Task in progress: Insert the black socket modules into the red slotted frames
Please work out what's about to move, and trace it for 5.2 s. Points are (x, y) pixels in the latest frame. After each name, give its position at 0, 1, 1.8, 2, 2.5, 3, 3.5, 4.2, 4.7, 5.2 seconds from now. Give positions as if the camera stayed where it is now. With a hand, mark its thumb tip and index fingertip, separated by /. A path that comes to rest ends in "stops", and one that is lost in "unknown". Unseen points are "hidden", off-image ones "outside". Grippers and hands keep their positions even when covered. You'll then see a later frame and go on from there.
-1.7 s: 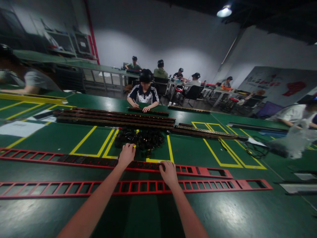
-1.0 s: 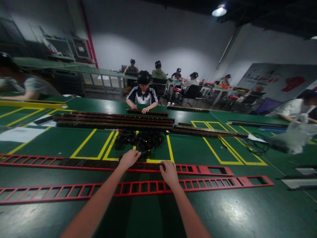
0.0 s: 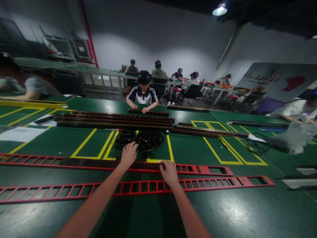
black socket module: hidden (150, 156) (149, 157) (149, 157) (153, 158) (154, 157) (151, 158) (144, 155) (138, 152) (136, 149)
left hand: (133, 151)/(138, 147) (149, 153)/(152, 150) (132, 149)/(134, 149) (143, 149)/(144, 145) (154, 156)/(152, 156) (155, 161)/(157, 156) (153, 159)/(152, 157) (146, 155)/(143, 155) (140, 153)/(136, 154) (137, 151)/(133, 153)

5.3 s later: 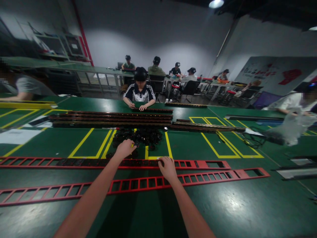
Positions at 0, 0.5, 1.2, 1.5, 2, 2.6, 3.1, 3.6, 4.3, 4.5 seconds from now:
black socket module: hidden hidden (147, 148) (157, 157) (159, 158) (160, 157) (160, 158) (161, 160) (164, 162) (164, 163)
left hand: (136, 146)/(134, 146) (151, 150)/(153, 144) (147, 151)/(150, 149) (156, 160)/(160, 156) (156, 160)/(161, 155) (157, 161)/(161, 155) (158, 162)/(161, 156) (158, 165)/(160, 158) (160, 166)/(162, 163) (159, 166)/(162, 163)
right hand: (161, 161)/(158, 161) (161, 161)/(158, 160) (160, 160)/(158, 159) (161, 161)/(159, 154) (162, 161)/(161, 157) (163, 160)/(161, 157) (163, 160)/(161, 156) (162, 161)/(161, 157) (168, 163)/(164, 159) (169, 164)/(164, 160)

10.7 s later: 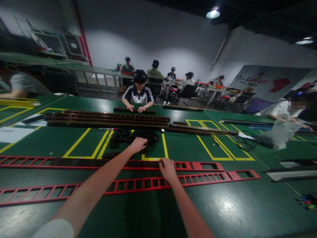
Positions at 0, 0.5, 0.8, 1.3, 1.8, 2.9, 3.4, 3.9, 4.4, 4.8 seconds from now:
black socket module: (146, 143) (159, 155) (161, 159) (162, 160) (163, 161) (164, 164) stops
left hand: (144, 146)/(146, 144) (161, 156)/(162, 153) (161, 160)/(163, 159) (161, 161)/(163, 157) (158, 164)/(163, 157) (161, 168)/(163, 162) stops
right hand: (161, 163)/(159, 163) (162, 163)/(160, 162) (162, 163)/(160, 162) (163, 164)/(161, 155) (162, 162)/(162, 157) (167, 165)/(163, 159) (168, 168)/(162, 161) (166, 167)/(162, 161) (168, 164)/(163, 161) (169, 163)/(165, 161)

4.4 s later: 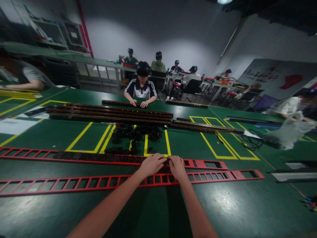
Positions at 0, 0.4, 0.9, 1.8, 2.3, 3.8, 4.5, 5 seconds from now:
right hand: (171, 161)/(167, 158) (173, 160)/(169, 158) (176, 161)/(171, 158) (177, 161)/(175, 158) (177, 161)/(175, 159) (176, 160)/(174, 159) (174, 158)/(173, 159) (171, 160)/(171, 160)

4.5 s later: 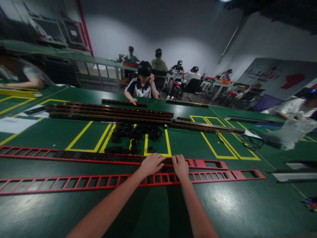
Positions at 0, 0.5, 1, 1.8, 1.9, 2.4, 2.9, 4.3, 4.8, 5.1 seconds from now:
black socket module: hidden hidden hidden (135, 133) (136, 133) (145, 135) (157, 151) (151, 149) stops
left hand: (164, 164)/(166, 158) (163, 164)/(166, 158) (164, 165)/(171, 162) (136, 136)/(137, 135) (136, 136)/(137, 136) (146, 138)/(145, 135) (157, 154)/(159, 150) (132, 138)/(134, 136) (136, 137)/(137, 135) (135, 140)/(135, 138)

